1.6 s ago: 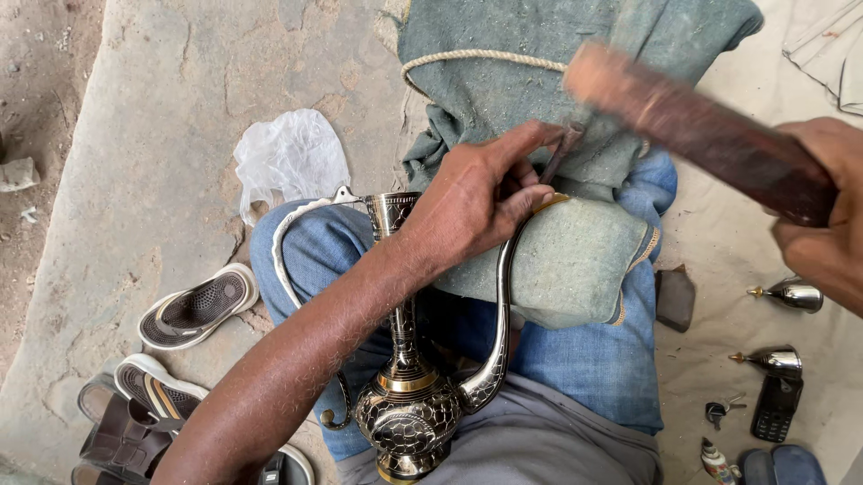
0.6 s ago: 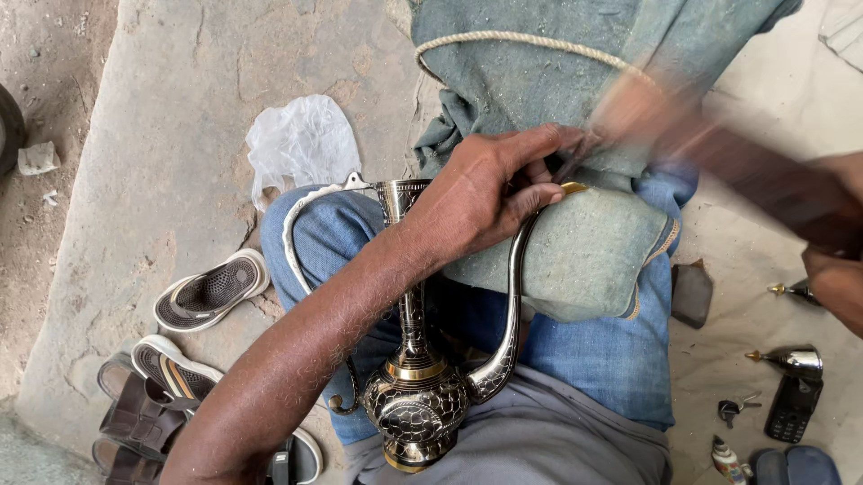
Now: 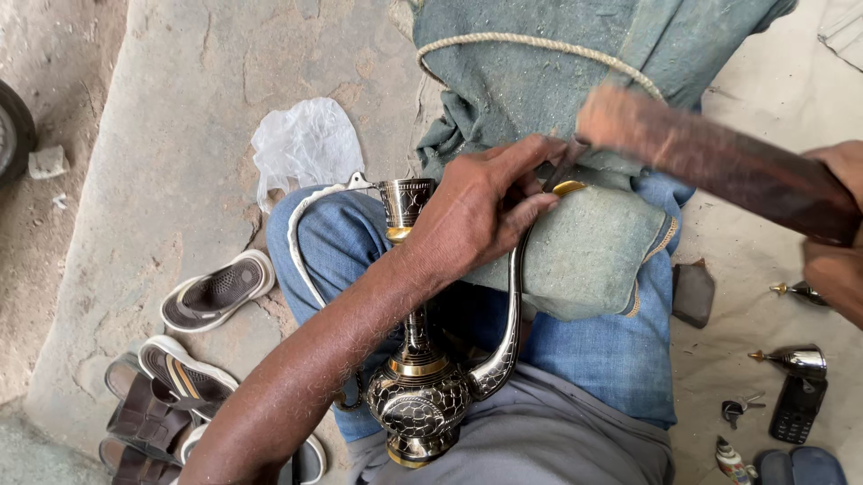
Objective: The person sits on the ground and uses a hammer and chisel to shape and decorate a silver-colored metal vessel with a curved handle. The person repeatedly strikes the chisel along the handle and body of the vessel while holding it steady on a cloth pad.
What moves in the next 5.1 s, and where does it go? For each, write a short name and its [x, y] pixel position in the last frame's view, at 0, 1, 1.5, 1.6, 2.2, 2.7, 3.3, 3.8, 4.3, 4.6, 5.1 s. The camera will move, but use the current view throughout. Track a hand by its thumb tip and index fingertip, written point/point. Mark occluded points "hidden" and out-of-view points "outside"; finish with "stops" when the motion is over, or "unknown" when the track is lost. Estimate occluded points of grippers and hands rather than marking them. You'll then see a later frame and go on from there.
small steel chisel: [564, 164] [555, 174] [549, 185] [542, 181] [552, 183] [542, 201] [532, 204] [537, 216] [532, 214] [537, 229] [529, 225]
wooden mallet stick: [721, 162] [806, 132] [696, 170] [790, 127] [774, 144] [696, 190] [765, 150] [698, 186] [782, 131] [706, 206] [706, 173]
left hand: [555, 203]/[566, 140] [545, 211]/[561, 152] [543, 221]/[550, 165] [540, 222]/[542, 163] [541, 225]/[547, 171] [538, 234]/[540, 177] [535, 241]/[528, 187] [540, 246]/[539, 190] [533, 253]/[529, 198] [538, 259]/[539, 207] [533, 263]/[526, 213]
right hand: [795, 218]/[786, 202] [786, 180]/[777, 156] [739, 234]/[730, 211] [740, 237]/[727, 210] [801, 263]/[770, 223] [775, 251]/[757, 200] [782, 237]/[762, 195] [786, 253]/[765, 216] [789, 249]/[762, 218] [790, 253]/[772, 227] [781, 252]/[772, 231]

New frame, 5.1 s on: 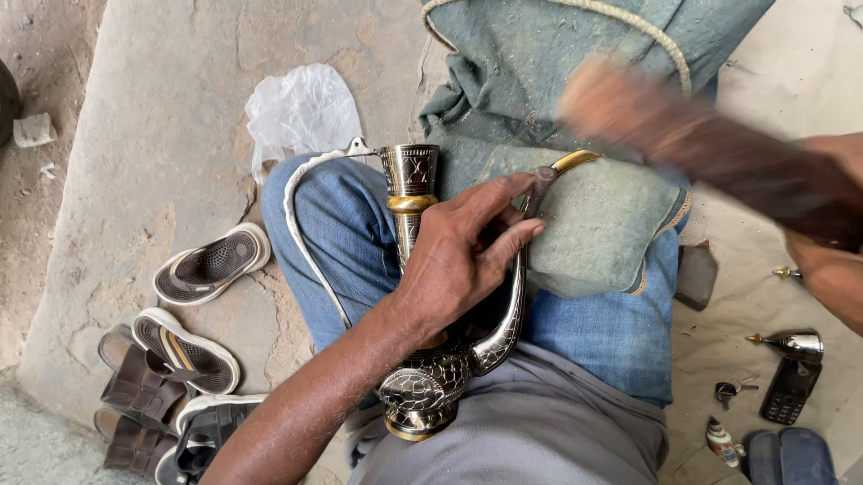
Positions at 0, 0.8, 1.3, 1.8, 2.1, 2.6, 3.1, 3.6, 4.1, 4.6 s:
engraved metal ewer with curved spout: [422, 337] [421, 339] [420, 339] [419, 340] [412, 338] [421, 332] [464, 344] [472, 343] [475, 343] [463, 347]
small steel chisel: [535, 194] [536, 205] [536, 209] [532, 213] [415, 217] [374, 300] [492, 269] [578, 197] [578, 208] [591, 216]
wooden mallet stick: [715, 151] [705, 186] [757, 136] outside [728, 190] [580, 231] [692, 281] outside [820, 167] outside
left hand: [538, 234]/[533, 181] [538, 244]/[531, 195] [542, 252]/[541, 198] [539, 251]/[531, 204] [452, 249]/[429, 206] [408, 326]/[398, 294] [501, 306]/[501, 270] [572, 234]/[575, 188] [573, 245]/[581, 188] [577, 245]/[592, 195]
right hand: [787, 233]/[779, 212] [790, 240]/[783, 218] [796, 238]/[788, 213] [815, 194]/[800, 164] [732, 282]/[747, 257] [527, 312]/[544, 298] [609, 343]/[634, 321] [748, 338]/[790, 309] [790, 277]/[823, 240] [850, 266]/outside

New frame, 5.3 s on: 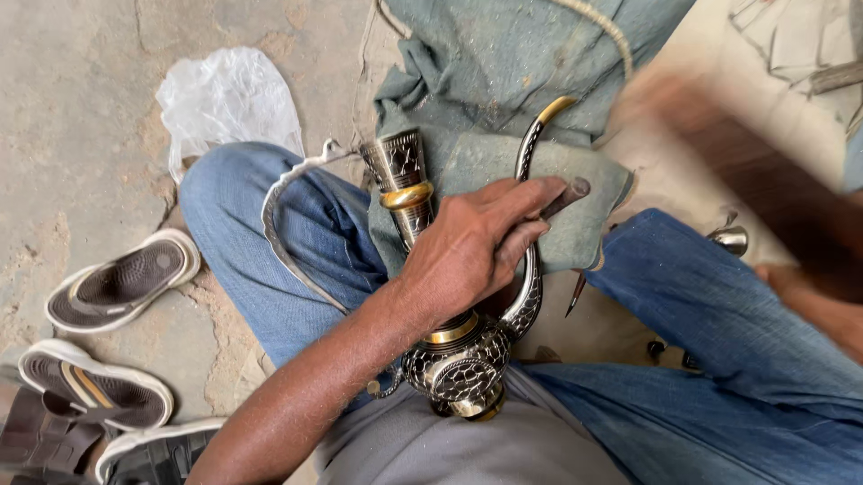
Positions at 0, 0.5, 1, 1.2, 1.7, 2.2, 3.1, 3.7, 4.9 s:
engraved metal ewer with curved spout: [446, 321] [466, 315] [473, 310] [481, 312] [483, 316] [480, 327] [481, 330] [483, 338] [483, 337]
small steel chisel: [561, 201] [556, 209] [557, 216] [554, 215] [549, 231] [553, 236] [539, 245] [532, 243] [537, 252]
wooden mallet stick: [762, 175] [748, 190] [714, 222] [734, 218] [676, 248] [766, 200] [655, 274] [667, 268] [709, 231]
left hand: [543, 228]/[560, 179] [542, 236]/[558, 193] [542, 241]/[558, 199] [544, 242]/[558, 198] [540, 251]/[555, 213] [539, 253]/[560, 218] [535, 266]/[547, 228] [539, 268]/[549, 224] [534, 278]/[545, 240]
right hand: [782, 226]/[801, 258] [727, 251]/[743, 278] [718, 262]/[733, 282] [716, 264]/[719, 279] [700, 260]/[719, 276] [731, 287]/[730, 270] [700, 308]/[706, 294] [702, 295]/[715, 274] [752, 291]/[721, 267]

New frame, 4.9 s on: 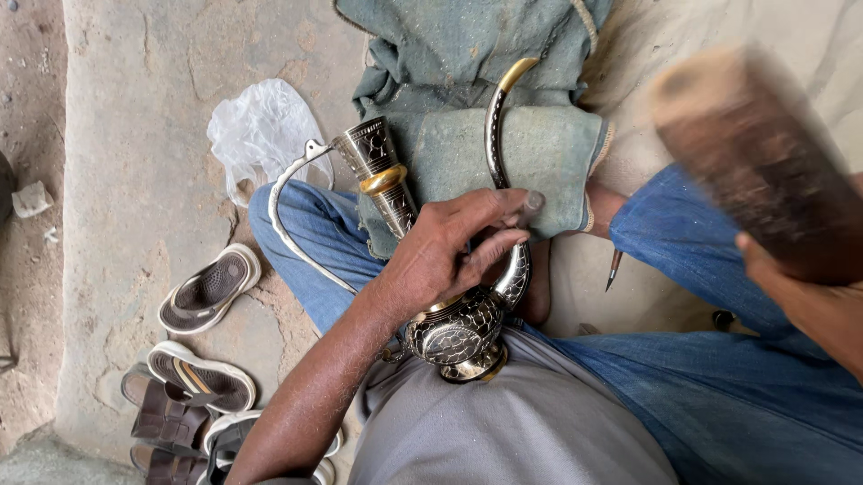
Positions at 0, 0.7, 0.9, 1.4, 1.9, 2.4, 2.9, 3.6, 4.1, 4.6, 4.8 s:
small steel chisel: [522, 214] [522, 234] [525, 233] [530, 242] [537, 248] [535, 253] [541, 245] [543, 266] [542, 265] [543, 266] [542, 275]
wooden mallet stick: [762, 168] [696, 247] [703, 240] [710, 240] [767, 228] [698, 263] [783, 241] [704, 272] [697, 277] [771, 260] [789, 254]
left hand: [522, 241]/[527, 200] [522, 252]/[536, 216] [524, 252]/[535, 215] [524, 259]/[538, 226] [528, 264]/[546, 230] [530, 269]/[548, 232] [532, 271]/[554, 234] [530, 282]/[551, 249] [528, 284]/[551, 251] [525, 288]/[550, 253] [524, 292]/[551, 259]
right hand: [828, 232]/[783, 208] [788, 274]/[750, 249] [788, 278]/[744, 253] [750, 298]/[761, 258] [723, 287]/[740, 297] [736, 296]/[756, 277] [739, 306]/[746, 280] [729, 314]/[727, 287] [731, 310]/[737, 301] [730, 316]/[742, 304] [728, 322]/[742, 309]

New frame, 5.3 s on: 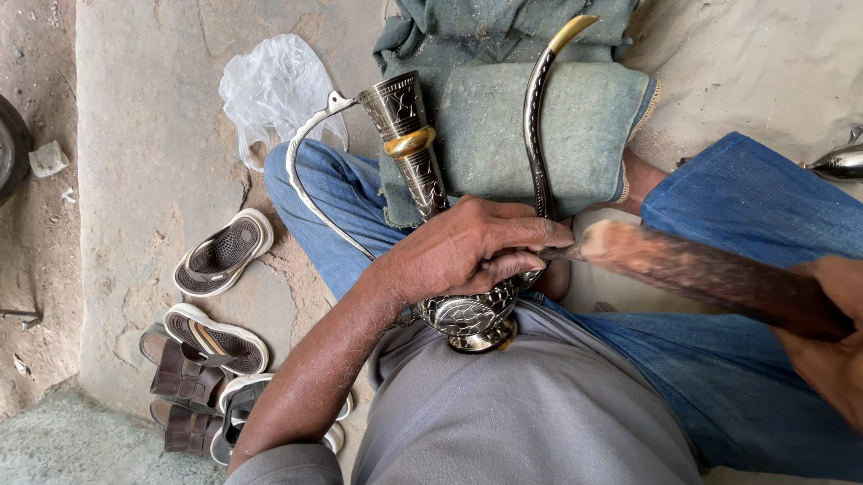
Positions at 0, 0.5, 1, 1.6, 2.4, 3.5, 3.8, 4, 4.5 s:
engraved metal ewer with curved spout: [453, 271] [456, 270] [458, 271] [458, 272] [466, 275] [454, 267] [438, 273] [433, 274] [432, 258]
small steel chisel: [561, 252] [554, 257] [569, 209] [569, 213] [581, 229] [435, 218] [418, 237] [413, 244] [410, 225]
wooden mallet stick: [715, 279] [705, 274] [836, 348] [748, 221] [724, 253] [711, 245] [705, 235] [697, 240] [674, 247]
left hand: [544, 269]/[575, 237] [548, 271]/[573, 242] [558, 244]/[569, 193] [557, 245]/[569, 193] [563, 251]/[580, 210] [447, 216]/[415, 178] [434, 236]/[390, 193] [432, 253]/[380, 205] [419, 224]/[382, 180]
right hand: [753, 308]/[769, 295] [748, 300]/[764, 287] [775, 261]/[789, 263] [773, 280]/[784, 276] [770, 299]/[784, 276] [643, 294]/[656, 260] [633, 290]/[649, 253] [622, 298]/[641, 257] [610, 299]/[624, 261]

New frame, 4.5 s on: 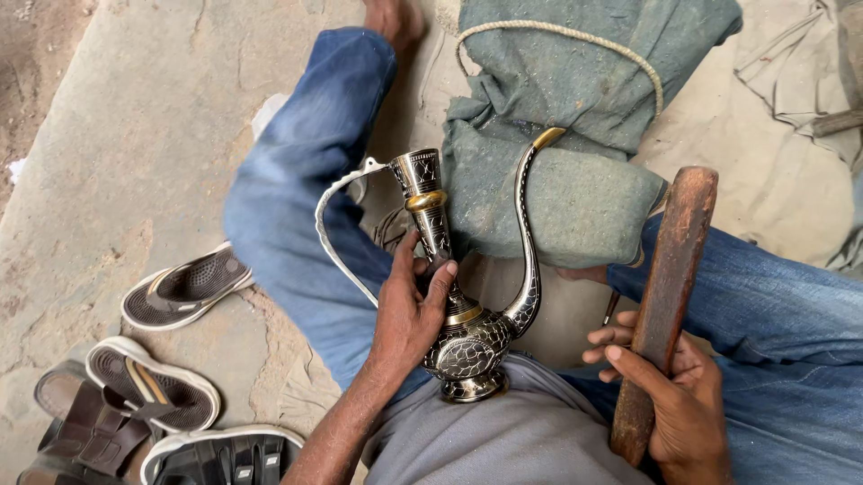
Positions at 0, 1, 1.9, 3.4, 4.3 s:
engraved metal ewer with curved spout: [456, 303] [462, 302] [473, 298] [488, 301] [489, 303]
small steel chisel: [438, 271] [447, 270] [529, 192] [534, 195] [531, 198]
wooden mallet stick: [665, 310] [760, 363] [763, 327] [728, 155] [651, 175]
left hand: [451, 270]/[415, 228] [458, 272]/[423, 230] [535, 221]/[534, 180] stops
right hand: [615, 350]/[622, 320] [711, 351]/[736, 322] [689, 357]/[711, 326] [695, 222]/[699, 221] [726, 207]/[720, 172]

